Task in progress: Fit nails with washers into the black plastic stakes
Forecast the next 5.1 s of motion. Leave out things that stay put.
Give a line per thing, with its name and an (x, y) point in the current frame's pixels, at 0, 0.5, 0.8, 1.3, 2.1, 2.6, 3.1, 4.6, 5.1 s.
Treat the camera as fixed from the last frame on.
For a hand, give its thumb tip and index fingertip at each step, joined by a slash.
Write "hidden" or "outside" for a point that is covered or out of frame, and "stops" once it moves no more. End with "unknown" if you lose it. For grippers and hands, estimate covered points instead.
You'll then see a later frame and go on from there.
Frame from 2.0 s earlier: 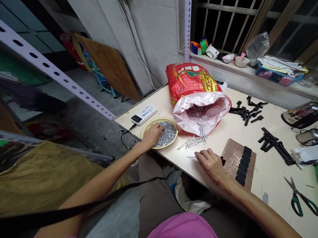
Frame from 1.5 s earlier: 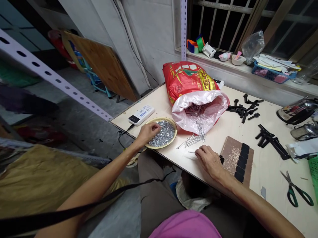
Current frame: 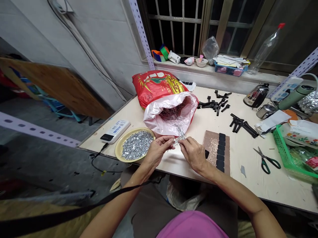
silver nail: (177, 141) (182, 145) (183, 148) (186, 147) (224, 141) (226, 142) (219, 165) hidden hidden
small silver washer: (174, 139) (180, 145) (181, 146) (183, 146) hidden hidden hidden hidden hidden
left hand: (176, 140)/(173, 140) (182, 144)/(178, 145) (184, 145)/(180, 147) (185, 146)/(181, 147) (206, 172)/(210, 153) (206, 175)/(210, 154) (206, 175)/(210, 154) (208, 171)/(210, 155) (216, 138)/(216, 136)
right hand: (179, 144)/(178, 143) (183, 146)/(185, 148) (184, 147)/(185, 149) (189, 149)/(188, 150) (226, 147)/(224, 150) (227, 144)/(226, 146) (224, 160)/(223, 163) unknown

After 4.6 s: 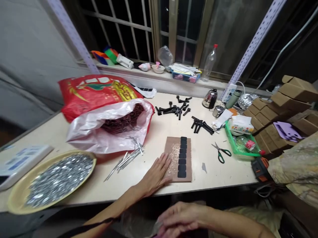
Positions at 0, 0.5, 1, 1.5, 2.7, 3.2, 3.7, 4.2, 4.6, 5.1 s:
bunch of black plastic stakes: (201, 124) (201, 125) (179, 136) (181, 135) (173, 130) (170, 127) (122, 127) (101, 156) (110, 157) (120, 156)
single black plastic stake: hidden hidden (204, 123) (207, 125) (195, 118) stops
silver nail: hidden hidden hidden hidden hidden hidden hidden (141, 145) (145, 147) (127, 141)
left hand: (170, 177)/(172, 159) (173, 141)/(175, 139) (187, 132)/(187, 132) (189, 133)/(189, 133) (183, 131)/(180, 130) (179, 128)/(177, 126) (143, 128)/(138, 127) (120, 155)/(113, 151) (124, 159)/(116, 153) (130, 160)/(126, 152)

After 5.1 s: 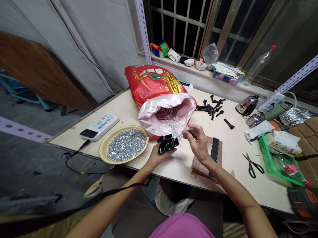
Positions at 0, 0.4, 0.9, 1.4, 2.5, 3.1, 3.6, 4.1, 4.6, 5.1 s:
bunch of black plastic stakes: (167, 143) (168, 144) (165, 143) (171, 145) (169, 138) (171, 137) (159, 133) (174, 138) (169, 135) (170, 133)
silver nail: hidden hidden (178, 139) (184, 134) hidden hidden hidden hidden hidden hidden
silver nail: hidden hidden hidden hidden (188, 133) (179, 134) hidden hidden hidden hidden
silver nail: hidden hidden hidden hidden hidden hidden (180, 138) (188, 125) (183, 124) hidden
left hand: (176, 149)/(172, 141) (176, 149)/(173, 141) (174, 147)/(171, 142) (174, 149)/(172, 144) (175, 144)/(171, 140) (179, 144)/(175, 139) (172, 138)/(167, 135) (178, 145)/(174, 139) (176, 141)/(172, 137) (177, 138)/(172, 135)
right hand: (185, 132)/(186, 126) (183, 136)/(181, 134) (180, 139)/(181, 142) (192, 131)/(188, 132) (187, 131)/(188, 119) (181, 132)/(178, 129) (186, 137)/(183, 139) (194, 122)/(188, 126) (184, 125)/(178, 124) (186, 140)/(180, 139)

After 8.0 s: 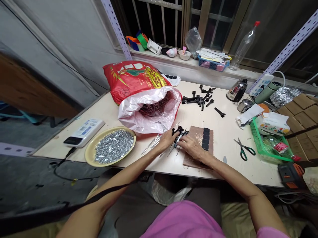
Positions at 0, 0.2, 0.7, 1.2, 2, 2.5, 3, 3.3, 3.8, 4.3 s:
silver nail: hidden hidden hidden (169, 125) (129, 136) (143, 135) (153, 134) (155, 134) stops
small silver washer: hidden hidden hidden (120, 142) (124, 136) (137, 134) (148, 134) (151, 134) stops
left hand: (178, 132)/(177, 135) (180, 132)/(177, 131) (116, 144)/(117, 144) (119, 142)/(120, 144) (124, 136)/(121, 136) (139, 134)/(139, 134) (149, 133)/(147, 135) (152, 134)/(150, 134) (152, 133)/(150, 133) (154, 135)/(151, 138)
right hand: (179, 144)/(175, 145) (174, 150)/(172, 152) (168, 140)/(168, 142) (169, 125)/(168, 125) (136, 139)/(127, 135) (148, 136)/(146, 136) (154, 136)/(157, 137) (156, 135)/(158, 136) (156, 135)/(158, 137) (158, 138)/(158, 139)

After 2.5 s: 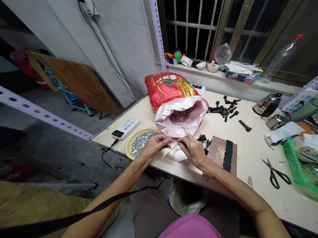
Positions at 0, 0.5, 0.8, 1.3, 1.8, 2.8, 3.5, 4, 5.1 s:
silver nail: (174, 141) (182, 141) (184, 142) (183, 142) (184, 142) (186, 143) (190, 149) (199, 151) (206, 148)
small silver washer: (170, 139) (180, 140) (182, 141) (182, 140) (182, 142) (183, 143) (187, 148) (197, 149) hidden
left hand: (173, 140)/(171, 139) (182, 140)/(178, 141) (184, 141)/(180, 141) (183, 140)/(180, 140) (184, 143)/(180, 144) (186, 144)/(180, 147) (192, 148)/(185, 152) (202, 151)/(194, 153) (201, 152)/(198, 151)
right hand: (178, 143)/(175, 142) (183, 143)/(184, 145) (184, 143)/(185, 144) (184, 142)/(184, 144) (185, 145)/(185, 146) (185, 146)/(186, 146) (192, 150)/(191, 149) (201, 150)/(200, 151) (212, 151)/(208, 149)

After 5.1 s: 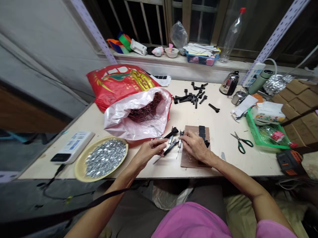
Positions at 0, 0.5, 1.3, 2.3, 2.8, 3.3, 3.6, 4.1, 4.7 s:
silver nail: (176, 138) (204, 129) (202, 146) hidden hidden hidden hidden hidden hidden
silver nail: hidden hidden hidden (197, 195) (173, 178) (146, 159) (145, 160) (142, 151) (114, 146)
left hand: (168, 145)/(168, 143) (187, 168)/(193, 153) unknown
right hand: (182, 140)/(179, 139) (207, 128)/(206, 129) (205, 146)/(203, 148) (196, 195)/(200, 197) (178, 187)/(172, 187) (156, 158)/(149, 159) (153, 158)/(150, 158) (147, 150)/(142, 151) (119, 148)/(117, 147)

